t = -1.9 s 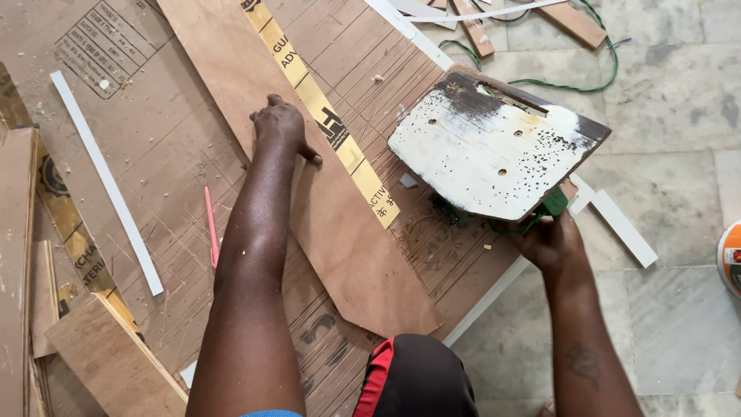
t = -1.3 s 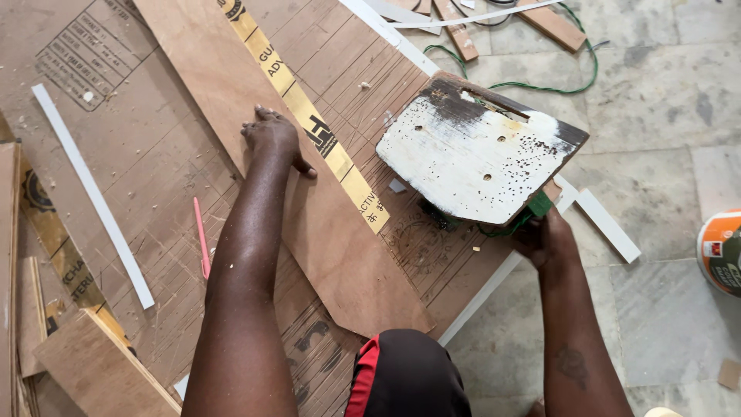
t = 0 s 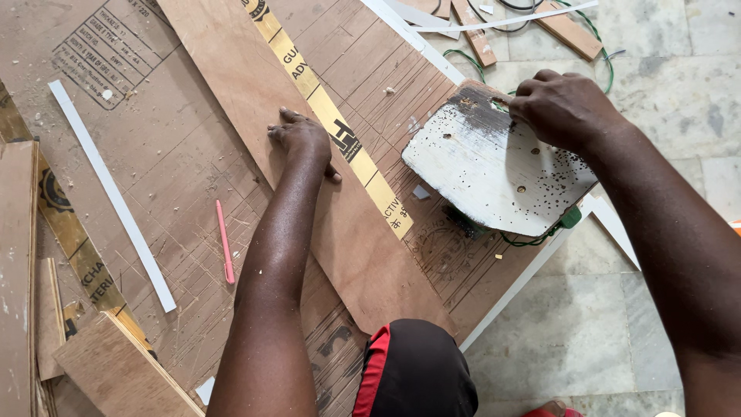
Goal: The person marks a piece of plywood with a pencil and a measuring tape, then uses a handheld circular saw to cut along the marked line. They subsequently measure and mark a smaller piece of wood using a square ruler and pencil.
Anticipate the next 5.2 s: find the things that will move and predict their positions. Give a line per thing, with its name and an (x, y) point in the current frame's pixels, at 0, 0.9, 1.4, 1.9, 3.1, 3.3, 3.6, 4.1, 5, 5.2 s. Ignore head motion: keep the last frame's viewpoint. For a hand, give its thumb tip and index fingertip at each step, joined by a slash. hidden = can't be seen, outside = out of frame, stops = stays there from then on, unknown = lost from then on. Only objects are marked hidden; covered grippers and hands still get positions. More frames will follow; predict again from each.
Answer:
green circular saw with white base plate: (504, 168) (507, 160) (507, 160) (534, 149) (524, 135) (530, 141) (563, 210) (591, 167) (597, 141) (599, 152)
long plywood plank with clipped corner: (301, 156) (297, 123) (297, 125) (329, 138) (341, 161) (340, 167) (338, 182) (331, 183) (338, 172) (338, 172)
left hand: (336, 180)/(294, 113) (333, 174)/(286, 106) (330, 173)/(284, 104) (351, 164)/(311, 93) (359, 174)/(318, 98) (361, 181)/(319, 105) (356, 184)/(311, 107) (343, 167)/(310, 102) (427, 166)/(425, 158) (426, 169)/(424, 157)
right hand: (524, 113)/(516, 111) (663, 85)/(659, 82) (696, 70)/(710, 58) (593, 166)/(579, 174) (573, 156)/(571, 155) (586, 149)/(574, 139) (600, 179)/(585, 152) (665, 149)/(652, 141) (628, 155)/(630, 156) (629, 161)/(632, 161)

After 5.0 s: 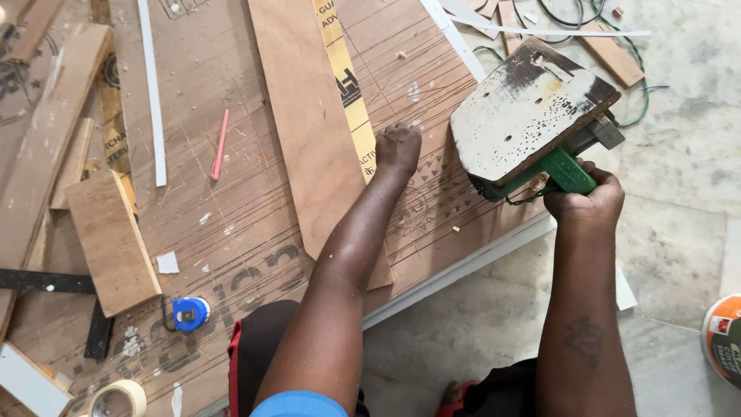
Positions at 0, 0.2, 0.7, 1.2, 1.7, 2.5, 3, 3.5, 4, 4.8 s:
green circular saw with white base plate: (536, 125) (538, 138) (545, 141) (548, 138) (516, 145) (422, 168) (410, 170) (402, 177) (398, 180) (388, 177)
long plywood plank with clipped corner: (307, 110) (307, 110) (307, 110) (307, 110) (302, 129) (308, 128) (305, 131) stops
left hand: (405, 149)/(405, 142) (404, 153)/(406, 142) (415, 140)/(406, 135) (186, 108)/(141, 87) (334, 144)/(303, 75) (325, 143)/(316, 75) (325, 146)/(312, 71) stops
right hand: (592, 171)/(592, 171) (594, 179)/(594, 177) (597, 182)/(597, 180) (603, 179)/(600, 182) (574, 169)/(572, 173) (473, 181)/(469, 162) (440, 213)/(441, 194) (432, 233)/(432, 212) (427, 240)/(425, 211) (412, 223)/(416, 217)

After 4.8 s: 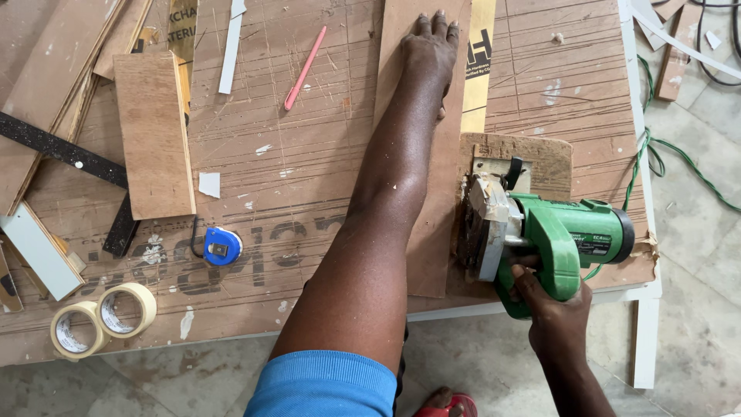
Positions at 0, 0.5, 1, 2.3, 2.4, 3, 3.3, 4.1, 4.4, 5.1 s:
green circular saw with white base plate: (538, 229) (536, 227) (535, 216) (548, 174) (550, 169) (546, 150) (547, 150) (541, 117) (544, 117) (550, 96)
long plywood plank with clipped corner: (419, 93) (419, 95) (422, 96) (420, 92) (420, 91) (420, 89) (420, 90) (422, 67) (422, 66) (424, 59)
left hand: (433, 112)/(454, 18) (428, 101)/(448, 10) (440, 122)/(449, 20) (437, 119)/(451, 23) (436, 120)/(452, 24) (427, 121)/(454, 30) (432, 102)/(449, 46) (429, 80)/outside (444, 56)/outside (447, 45)/outside
right hand: (517, 270)/(523, 265) (518, 272)/(522, 273) (516, 259)/(521, 261) (527, 204)/(528, 206) (529, 198)/(530, 200) (526, 178)/(531, 180) (526, 174)/(531, 178) (518, 152)/(523, 155) (522, 152)/(525, 154) (523, 137)/(528, 144)

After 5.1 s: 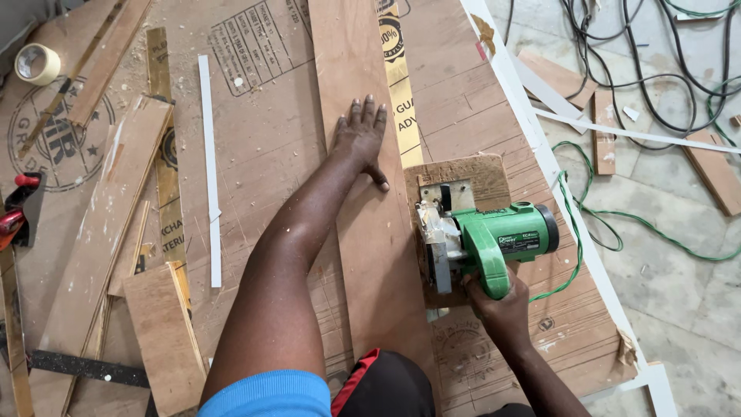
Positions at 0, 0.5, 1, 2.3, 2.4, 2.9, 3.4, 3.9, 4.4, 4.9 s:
green circular saw with white base plate: (479, 235) (473, 214) (461, 181) (445, 121) (444, 115) (439, 83) (434, 52) (430, 41) (425, 27) (411, 26)
long plywood plank with clipped corner: (370, 197) (368, 184) (366, 184) (363, 180) (363, 178) (368, 181) (371, 174) (366, 164) stops
left hand: (383, 193)/(380, 104) (379, 168)/(375, 98) (376, 169)/(373, 89) (371, 141)/(369, 62) (372, 141)/(367, 62) (370, 133)/(370, 59) (379, 131)/(376, 57) (382, 131)/(371, 54) (381, 130)/(375, 71) (381, 127)/(374, 52)
right hand: (467, 277)/(473, 282) (464, 254)/(471, 258) (459, 216)/(463, 216) (439, 150)/(443, 152) (438, 144)/(442, 146) (434, 109)/(439, 108) (432, 73)/(434, 67) (429, 62)/(430, 57) (428, 34)/(427, 28) (427, 10)/(426, 3)

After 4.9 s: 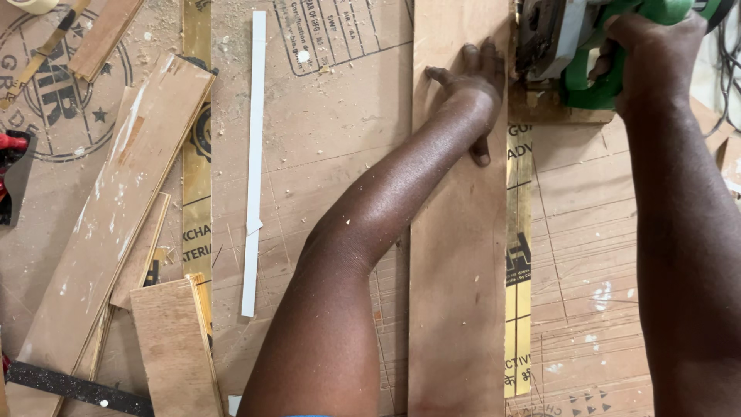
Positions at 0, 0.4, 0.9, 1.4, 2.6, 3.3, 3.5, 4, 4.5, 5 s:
green circular saw with white base plate: (585, 46) (575, 34) (576, 41) (573, 35) (671, 294) outside outside stops
long plywood plank with clipped corner: (460, 203) (460, 193) (455, 199) (458, 204) (440, 270) (455, 362) (452, 380) (404, 353) (375, 350) (375, 350)
wide gold printed acrylic strip: (518, 197) (518, 197) (518, 197) (518, 197) (518, 197) (518, 197) (518, 197) (518, 197) (510, 220) (516, 220)
narrow gold printed acrylic strip: hidden hidden hidden hidden (511, 186) (511, 186) (511, 186) (511, 186) (533, 197) (542, 218)
left hand: (486, 166)/(501, 56) (486, 166)/(499, 63) (482, 168)/(501, 62) (484, 166)/(498, 60) (447, 343)/(461, 263) (458, 379)/(489, 312) (481, 408)/(486, 333) (428, 366)/(418, 316) outside/(488, 393) outside/(486, 388)
right hand: (617, 27)/(620, 17) outside outside/(612, 16) (621, 9)/(603, 23) (685, 347)/(690, 340) outside outside outside (513, 404)/(517, 408) outside

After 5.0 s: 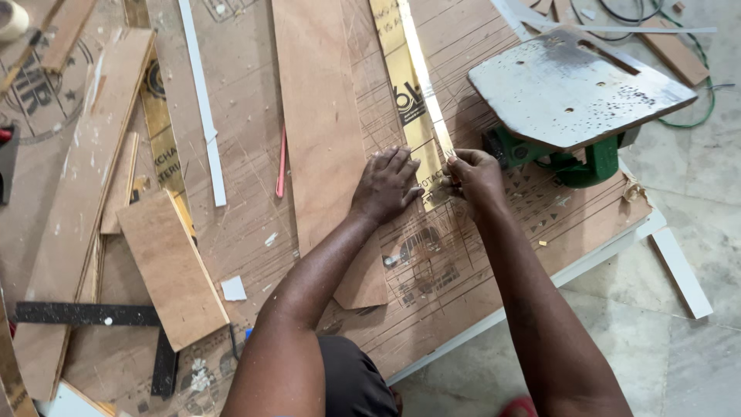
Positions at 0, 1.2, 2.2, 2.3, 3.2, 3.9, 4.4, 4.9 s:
wide gold printed acrylic strip: (402, 75) (398, 153) (395, 153) (395, 152) (393, 192) (335, 213) (325, 237) (214, 240)
narrow gold printed acrylic strip: (425, 79) (410, 144) (401, 142) (401, 141) (408, 168) (357, 187) (361, 197) (399, 198)
left hand: (423, 191)/(415, 158) (433, 227)/(405, 216) (430, 226)/(409, 213) (427, 226)/(408, 213) (422, 271)/(413, 260) (382, 268)/(376, 255) (361, 282)/(352, 268) (238, 241)/(216, 237)
right hand: (451, 158)/(451, 154) (452, 256)/(459, 243) (445, 246)/(453, 240) (447, 244)/(453, 237) (446, 221)/(440, 221) (399, 260)/(395, 253) (393, 252)/(384, 251) (411, 220)/(409, 231)

